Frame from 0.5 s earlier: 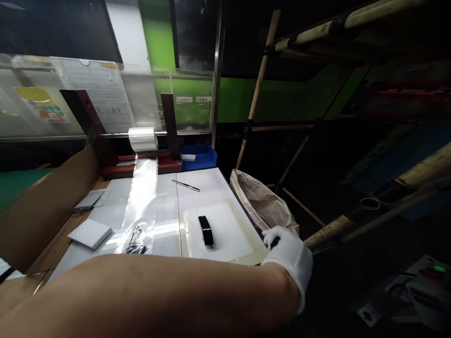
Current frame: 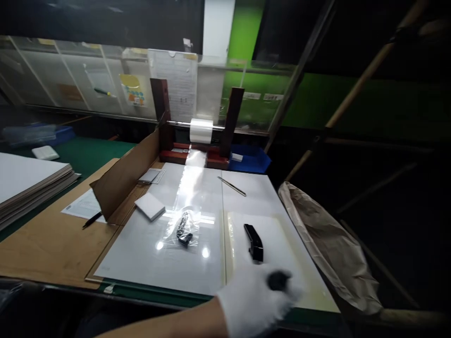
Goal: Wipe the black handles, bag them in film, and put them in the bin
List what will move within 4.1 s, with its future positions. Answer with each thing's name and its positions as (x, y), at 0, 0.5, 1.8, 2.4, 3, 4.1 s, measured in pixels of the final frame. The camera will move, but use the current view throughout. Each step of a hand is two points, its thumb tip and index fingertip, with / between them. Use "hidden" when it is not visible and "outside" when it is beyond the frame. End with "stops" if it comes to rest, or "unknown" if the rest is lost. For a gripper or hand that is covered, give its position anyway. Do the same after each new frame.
black curved handle: (278, 281) (203, 261) (192, 220) (194, 218) stops
slim metal knife: (232, 186) (232, 186) (228, 184) (194, 178) (228, 185) (228, 185)
left hand: (311, 292)/(296, 288) (177, 244)/(195, 254) (195, 220)/(197, 205) (187, 190)/(189, 170) (187, 182)/(187, 176) (184, 210)/(190, 211)

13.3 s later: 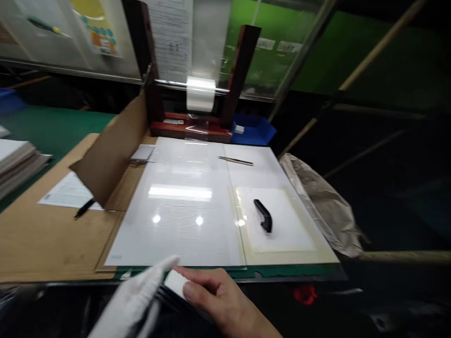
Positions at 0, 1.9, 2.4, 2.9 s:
black curved handle: (171, 300) (149, 287) (138, 287) hidden
white sponge block: (178, 284) (170, 259) (155, 259) (134, 265)
left hand: (170, 250)/(180, 246) (171, 281)/(172, 267) (159, 268)/(169, 263) unknown
right hand: (189, 280)/(178, 264) (159, 303)/(145, 281) (159, 286)/(139, 276) (150, 284)/(130, 270)

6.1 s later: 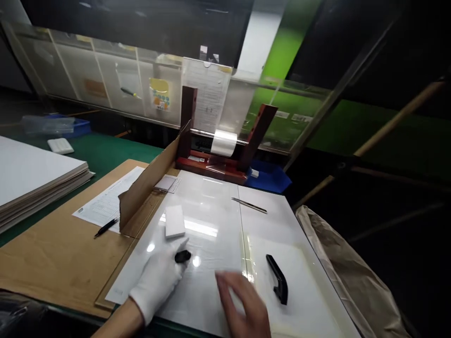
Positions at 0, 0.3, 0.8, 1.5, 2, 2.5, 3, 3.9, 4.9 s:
black curved handle: (183, 256) (158, 272) (176, 256) (202, 244) stops
black curved handle: (279, 278) (279, 278) (279, 278) (279, 278) (279, 278) (279, 278) (279, 278) (148, 319) hidden
white sponge block: (175, 221) (175, 221) (175, 221) (175, 221) (175, 221) (175, 221) (175, 221) (175, 221) (183, 317)
clear film wrapper: hidden (213, 181) (210, 210) (205, 251) (204, 240) stops
left hand: (182, 253)/(184, 234) (170, 254)/(170, 259) (185, 239)/(175, 254) (187, 291)/(196, 287) (198, 225)/(192, 236) (189, 235)/(194, 226) (291, 301)/(271, 279) (139, 323)/(141, 337) (191, 317)/(191, 320)
right hand: (215, 259)/(212, 254) (203, 191)/(205, 190) (200, 244)/(197, 249) (191, 302)/(187, 305) (213, 230)/(215, 221) (220, 244)/(215, 243) (280, 335)/(267, 316) (171, 285)/(168, 299) (182, 337)/(173, 311)

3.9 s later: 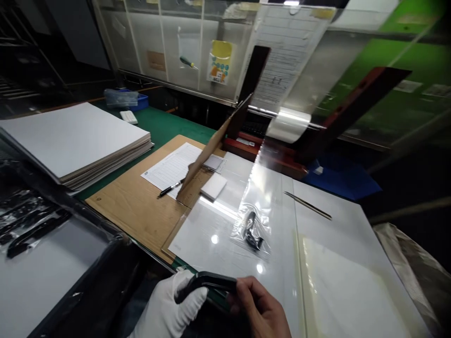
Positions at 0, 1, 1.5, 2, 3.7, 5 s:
black curved handle: (204, 280) hidden hidden (223, 292) (212, 285) (230, 322)
white sponge block: (214, 186) (240, 295) (208, 327) (205, 329) (246, 273) (236, 308)
left hand: (208, 284)/(205, 294) (255, 300)/(253, 301) unknown
right hand: (234, 261)/(225, 271) (248, 314)/(242, 289) (232, 323)/(229, 292) (230, 318)/(222, 300) (240, 305)/(230, 277) (258, 315)/(238, 290)

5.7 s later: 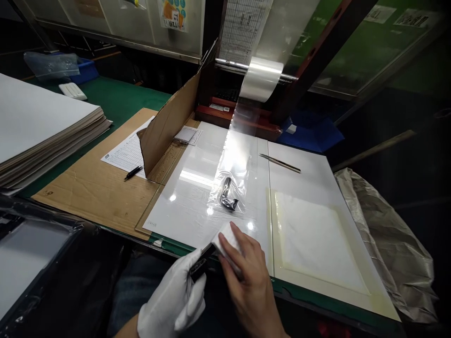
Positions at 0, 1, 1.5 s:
black curved handle: (202, 260) (201, 266) (195, 276)
white sponge block: (228, 239) (236, 252) (226, 257)
left hand: (215, 259)/(210, 273) (205, 260)/(211, 267) (219, 282)/(214, 262)
right hand: (226, 262)/(215, 240) (239, 263)/(229, 240) (215, 295)/(208, 270)

